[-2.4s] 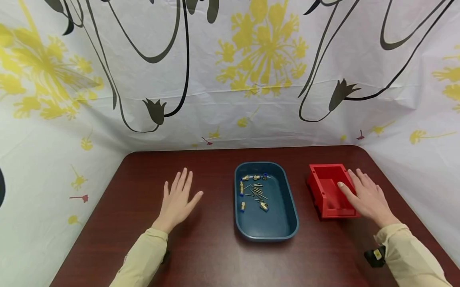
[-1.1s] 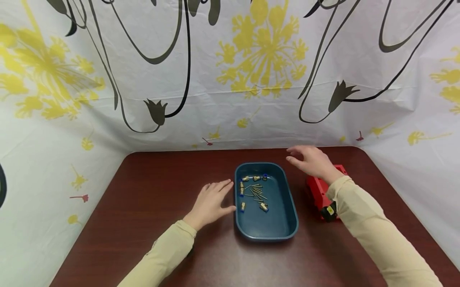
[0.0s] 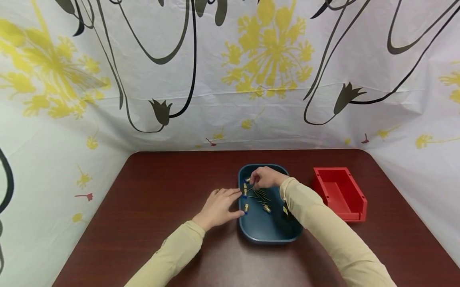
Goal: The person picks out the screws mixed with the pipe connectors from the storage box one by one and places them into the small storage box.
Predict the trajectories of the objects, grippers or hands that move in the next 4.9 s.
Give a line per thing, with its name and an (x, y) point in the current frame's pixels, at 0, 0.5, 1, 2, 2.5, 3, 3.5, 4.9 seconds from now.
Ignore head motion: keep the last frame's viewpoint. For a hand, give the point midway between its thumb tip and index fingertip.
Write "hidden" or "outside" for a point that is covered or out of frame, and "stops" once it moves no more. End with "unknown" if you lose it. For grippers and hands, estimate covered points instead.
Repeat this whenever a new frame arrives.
small brass screw: (252, 197) hidden hidden (253, 195) (254, 189) (261, 180) (280, 169) (334, 175)
right hand: (257, 186) (256, 195) (255, 197) (256, 195) (260, 190) (267, 180) (285, 170) (339, 176)

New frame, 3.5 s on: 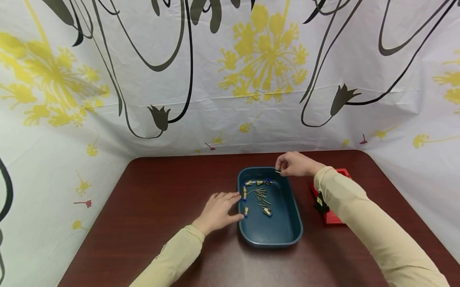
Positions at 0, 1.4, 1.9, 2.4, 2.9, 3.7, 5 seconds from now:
small brass screw: (278, 171) (331, 176) (332, 181) (332, 200) stops
right hand: (283, 172) (337, 176) (339, 183) (338, 184) (331, 176) (292, 170) (256, 188)

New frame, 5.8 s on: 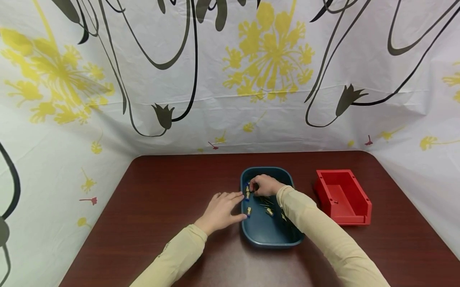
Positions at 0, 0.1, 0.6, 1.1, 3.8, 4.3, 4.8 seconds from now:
small brass screw: (254, 192) (254, 193) (254, 193) (254, 193) (294, 183) (310, 181) (326, 178)
right hand: (257, 193) (257, 194) (258, 195) (258, 194) (298, 183) (315, 181) (332, 179)

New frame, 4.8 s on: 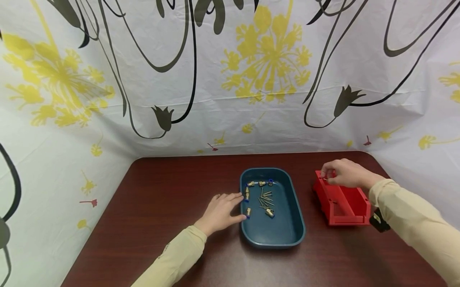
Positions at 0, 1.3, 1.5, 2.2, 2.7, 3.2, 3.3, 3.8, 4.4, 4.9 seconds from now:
small brass screw: (324, 179) (339, 188) stops
small brass screw: (265, 199) (265, 199) (265, 199) (265, 199) hidden hidden hidden hidden (255, 195) (255, 195)
right hand: (331, 179) (332, 177) (323, 175) (270, 184) (265, 193) (264, 196) (264, 197) (261, 198) stops

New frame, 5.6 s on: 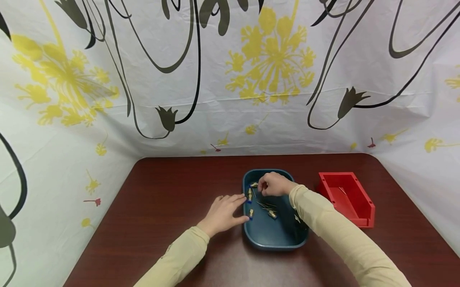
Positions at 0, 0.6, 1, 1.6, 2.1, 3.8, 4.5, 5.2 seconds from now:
small brass screw: (261, 192) (266, 185) (279, 180) (304, 175) (324, 175) hidden hidden hidden
right hand: (266, 192) (271, 185) (284, 179) (309, 175) (329, 175) (324, 177) (276, 183) (265, 197)

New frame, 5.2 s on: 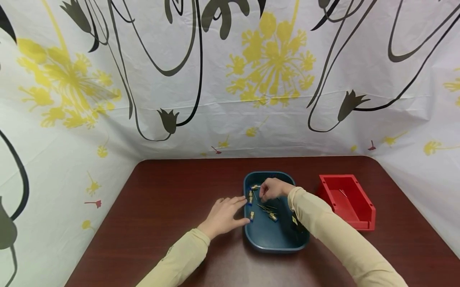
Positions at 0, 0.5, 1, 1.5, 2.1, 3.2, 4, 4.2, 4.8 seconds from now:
small brass screw: (263, 207) (263, 207) (261, 207) (261, 208) (259, 203) (265, 188) (294, 181) (300, 180) (319, 180)
right hand: (266, 199) (267, 204) (265, 208) (264, 209) (264, 202) (269, 188) (297, 181) (304, 181) (323, 180)

